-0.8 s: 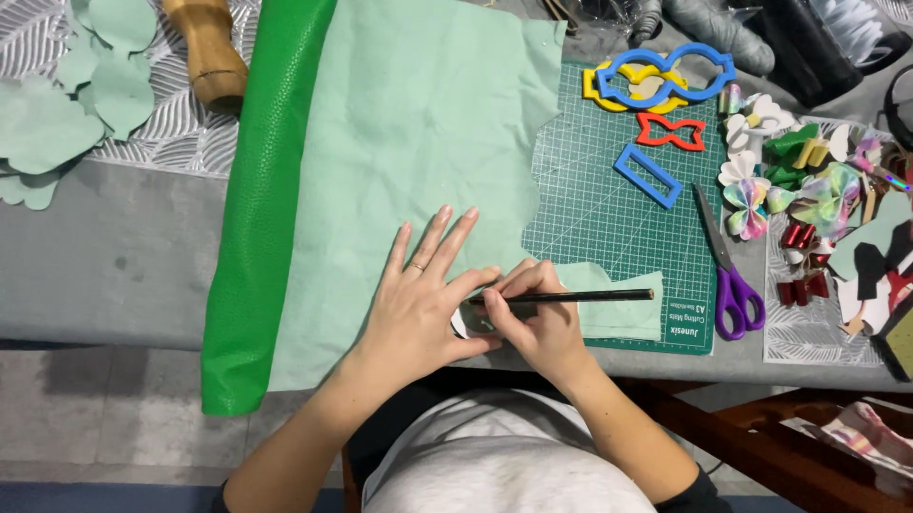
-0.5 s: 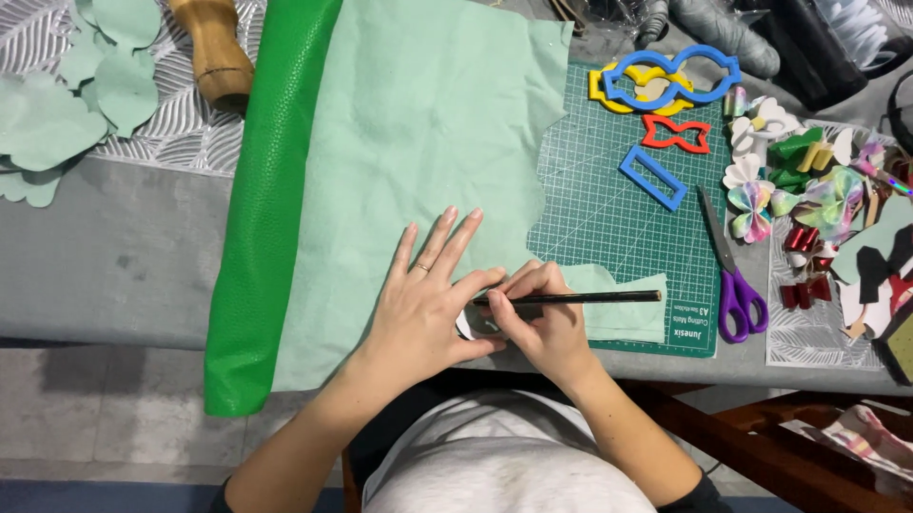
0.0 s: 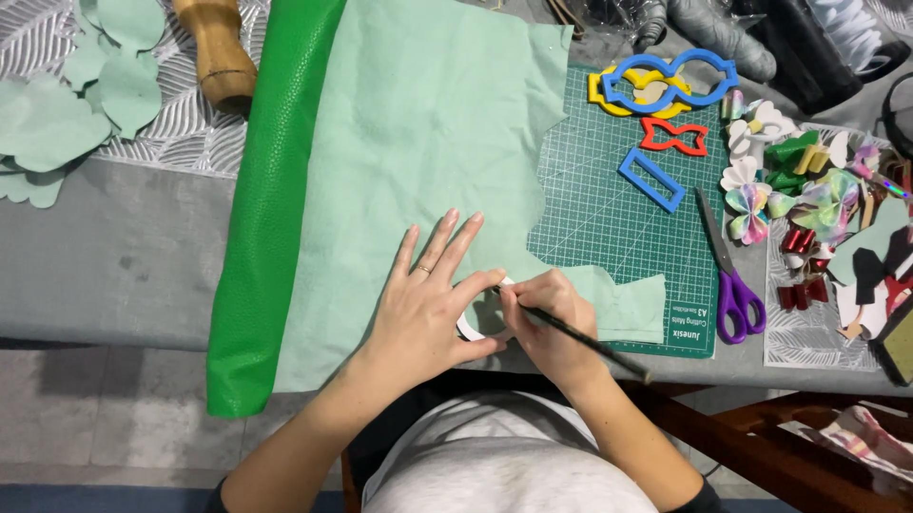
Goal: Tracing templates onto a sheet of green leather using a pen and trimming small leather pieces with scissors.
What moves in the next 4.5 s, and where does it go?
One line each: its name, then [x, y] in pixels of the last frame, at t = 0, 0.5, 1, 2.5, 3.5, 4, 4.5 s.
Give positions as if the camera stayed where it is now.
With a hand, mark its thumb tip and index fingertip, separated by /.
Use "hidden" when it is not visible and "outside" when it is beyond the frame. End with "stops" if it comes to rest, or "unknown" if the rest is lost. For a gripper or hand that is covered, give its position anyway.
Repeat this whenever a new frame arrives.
black pen: [571, 333] [588, 378] [630, 329] [649, 373] [573, 334] [563, 335] [557, 265]
right hand: [500, 293]/[528, 294] [525, 314]/[548, 327] [561, 303]/[585, 307] [585, 311]/[610, 322] [501, 313]/[523, 315] [492, 312]/[515, 311] [509, 305]/[524, 296]

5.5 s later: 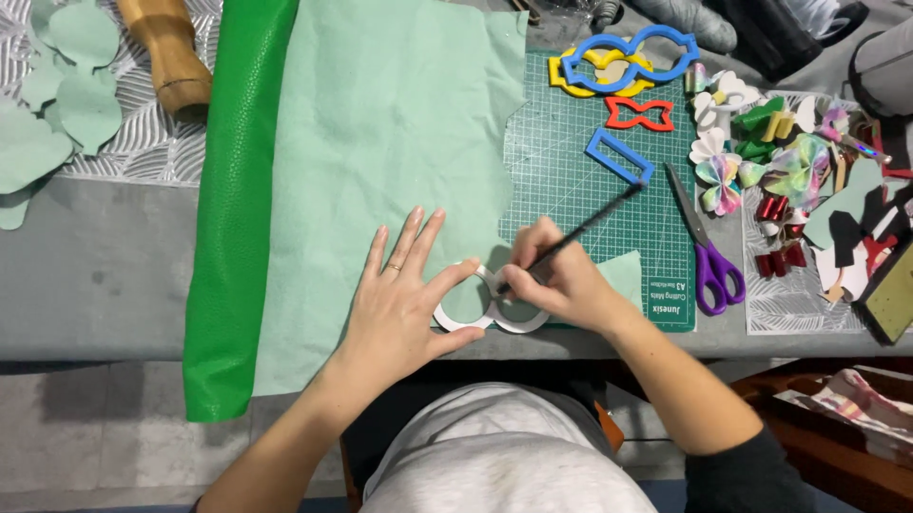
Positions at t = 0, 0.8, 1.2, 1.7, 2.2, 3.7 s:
black pen: [569, 238] [595, 308] [592, 289] [575, 230] [587, 227] [592, 305]
white double-loop bow template: [492, 298] [493, 298] [494, 299] [491, 300] [491, 301] [416, 195]
left hand: [482, 333]/[475, 265] [479, 335]/[476, 266] [480, 336]/[477, 267] [480, 335]/[474, 268] [479, 334]/[475, 267] [502, 375]/[494, 309]
right hand: [502, 284]/[521, 273] [526, 300]/[548, 297] [529, 298]/[552, 292] [537, 286]/[556, 275] [543, 277]/[561, 268] [515, 295]/[536, 294]

